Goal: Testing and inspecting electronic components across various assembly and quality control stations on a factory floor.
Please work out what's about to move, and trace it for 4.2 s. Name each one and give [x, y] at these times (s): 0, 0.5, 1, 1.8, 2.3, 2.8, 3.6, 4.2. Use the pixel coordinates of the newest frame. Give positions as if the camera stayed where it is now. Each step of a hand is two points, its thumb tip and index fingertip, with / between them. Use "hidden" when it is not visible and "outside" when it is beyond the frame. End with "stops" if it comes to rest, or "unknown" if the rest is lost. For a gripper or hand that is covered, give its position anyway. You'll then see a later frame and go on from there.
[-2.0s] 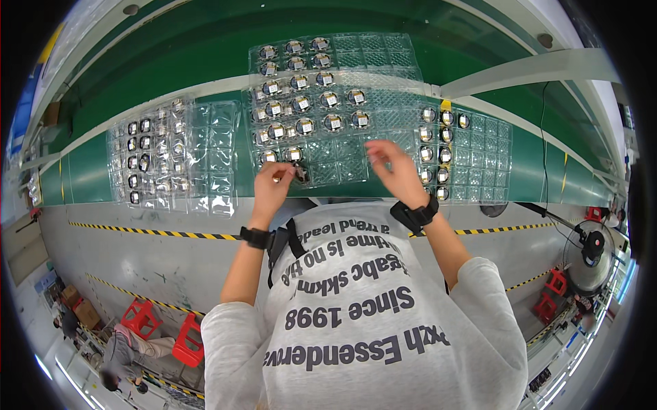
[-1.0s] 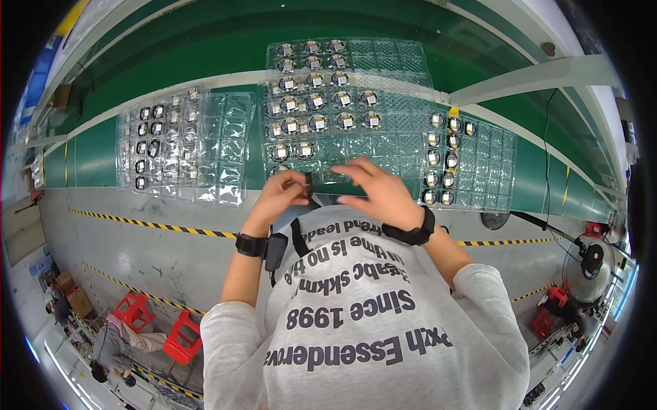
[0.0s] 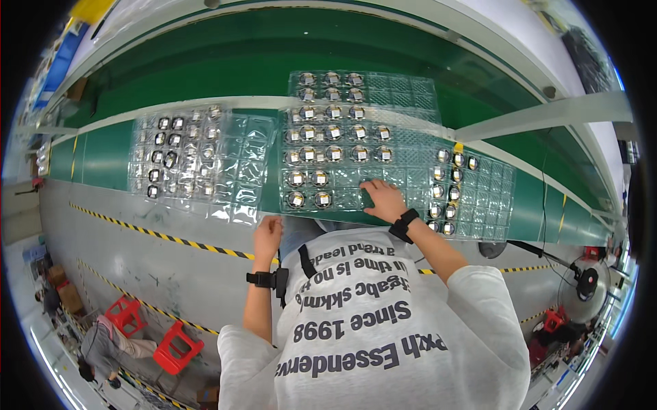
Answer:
clear tray full of watch cases: [178, 154] [178, 154] [178, 154] [196, 149] [195, 152] [204, 158] [118, 146] [144, 153]
clear tray with nine watch cases: [206, 164] [206, 164] [211, 164] [143, 173] [129, 151] [118, 154] [118, 154] hidden
left hand: [282, 223]/[282, 222] [265, 229]/[268, 234] [220, 217]/[215, 218] [139, 205]/[138, 205] [131, 189]/[132, 192] [162, 184]/[164, 188] [92, 173]/[94, 176] [106, 163]/[105, 165]
right hand: [369, 210]/[365, 190] [367, 213]/[356, 187] [276, 189]/[287, 169] [245, 155]/[267, 151] [261, 162]/[271, 163] [279, 159]/[289, 165] [164, 139]/[174, 151] [148, 143]/[157, 142]

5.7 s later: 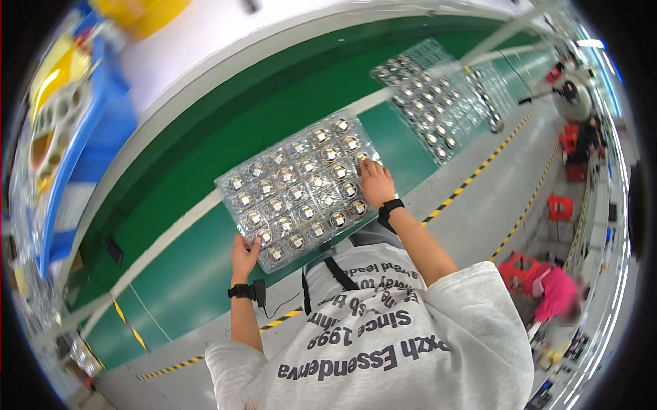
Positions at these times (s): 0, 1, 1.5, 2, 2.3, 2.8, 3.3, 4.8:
round black watch case: [451, 142] [451, 142] [451, 142] [451, 142] [399, 185] [410, 195] [417, 214] [457, 208]
clear tray full of watch cases: [300, 191] [335, 177] stops
clear tray with ten watch cases: [450, 116] [450, 116] [450, 116] [450, 116] [403, 138] [418, 141] [430, 158] [442, 146]
left hand: [259, 240]/[248, 243] [402, 143]/[390, 126] [387, 126]/[375, 110] [410, 168]/[399, 153] [419, 174]/[404, 160] [430, 187]/[413, 179] [431, 195]/[423, 195] [480, 209]/[476, 215]
right hand: [365, 178]/[363, 161] [476, 208]/[474, 203] [495, 113]/[495, 102] [482, 102]/[482, 96] [483, 96]/[480, 86] [504, 106]/[499, 96] [518, 129]/[514, 118] [526, 107]/[522, 94]

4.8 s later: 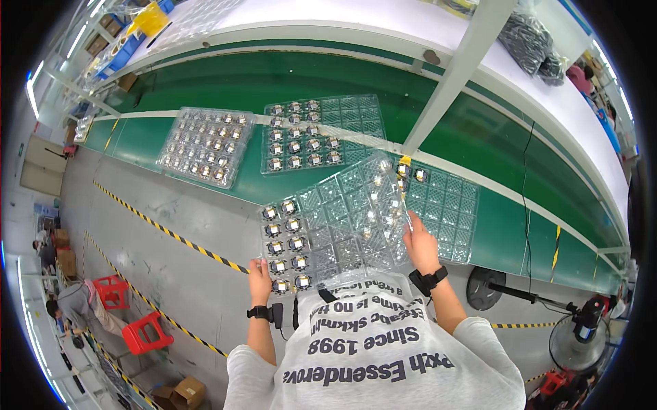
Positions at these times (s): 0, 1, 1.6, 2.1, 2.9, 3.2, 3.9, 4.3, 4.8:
round black watch case: [302, 282] [296, 175] [293, 186] [315, 235] [382, 248] [384, 249] [349, 311] [318, 362] [295, 407]
clear tray with ten watch cases: [337, 225] [326, 151] [329, 154] [365, 203] [415, 220] [418, 219] [349, 260] [270, 347] outside
clear tray with seventeen watch cases: [324, 132] [324, 144] [328, 152] [368, 200] [422, 218] [424, 217] [351, 265] [271, 354] outside
left hand: [264, 261]/[262, 266] [266, 154]/[260, 157] [268, 153]/[266, 169] [293, 188]/[290, 201] [364, 201]/[350, 203] [370, 202]/[352, 207] [302, 303]/[305, 306] [287, 394]/[295, 386] outside
right hand: [408, 232]/[413, 212] [391, 153]/[396, 140] [384, 144]/[391, 152] [434, 232]/[435, 236] [468, 236]/[478, 233] [469, 226]/[468, 229] [399, 221]/[396, 218] [260, 300]/[263, 296] [212, 400]/[211, 395]

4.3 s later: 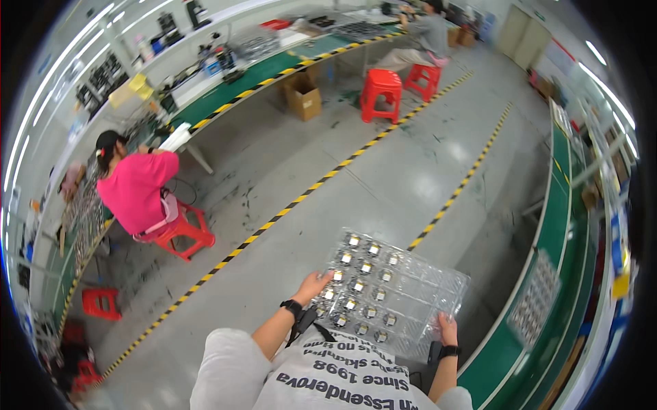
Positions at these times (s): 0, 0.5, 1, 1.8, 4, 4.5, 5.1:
round black watch case: [341, 320] [289, 250] [247, 188] [214, 117] hidden hidden hidden
clear tray with ten watch cases: [390, 292] [304, 210] [245, 159] [201, 123] [183, 88] stops
clear tray with seventeen watch cases: [390, 294] [306, 210] [246, 159] [201, 121] [183, 86] stops
left hand: [330, 274]/[322, 278] [253, 231]/[259, 242] [214, 193]/[219, 201] [191, 137]/[199, 142] [180, 76]/[184, 78] [168, 72]/[174, 74] [170, 76]/[175, 78]
right hand: [441, 314]/[439, 315] [351, 177]/[353, 179] [270, 121]/[274, 123] [194, 98]/[199, 98] [184, 69]/[180, 72] [175, 63]/[175, 67] [176, 66]/[177, 70]

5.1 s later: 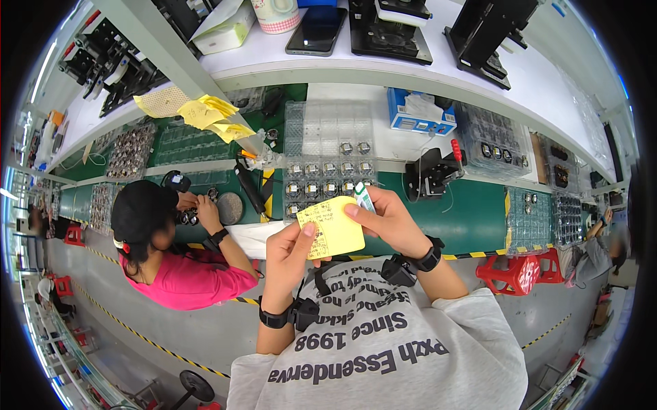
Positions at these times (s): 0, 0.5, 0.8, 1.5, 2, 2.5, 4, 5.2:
yellow sticky note pad: [331, 228] [332, 235] [333, 237] [340, 232] [375, 229] [381, 227] [393, 201] [393, 201]
white and green pen: [364, 198] [365, 210] [368, 216] [379, 213] [404, 217] [403, 213] [400, 217] [398, 219]
left hand: [309, 225]/[323, 227] [310, 229]/[323, 235] [313, 231]/[326, 234] [311, 224]/[323, 233] [300, 271]/[292, 261] unknown
right hand: [347, 209]/[343, 211] [348, 220]/[345, 220] [351, 224]/[352, 225] [360, 222]/[361, 222] [391, 224]/[399, 227] [391, 220]/[398, 223] [395, 224]/[399, 217] [441, 287]/[441, 285]

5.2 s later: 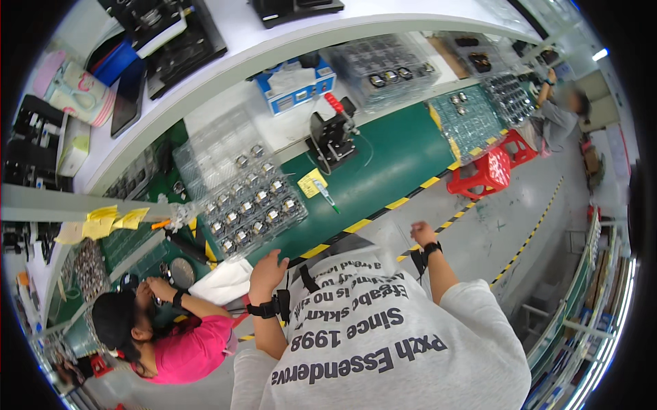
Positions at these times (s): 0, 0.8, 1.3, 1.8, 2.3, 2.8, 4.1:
red plastic stool: [480, 173] [480, 173] [480, 173] [480, 173] [483, 177] [412, 212] [355, 253]
left hand: [287, 259]/[279, 252] [365, 249]/[363, 239] [436, 188]/[437, 166] [432, 181]/[433, 158] [432, 183]/[434, 159] [445, 175]/[444, 153] [336, 289]/[329, 283]
right hand: [415, 230]/[414, 228] [443, 323]/[442, 320] [453, 241]/[456, 237] [487, 201]/[483, 202] [484, 187]/[478, 189] [411, 224]/[410, 225] [374, 66]/[368, 51]

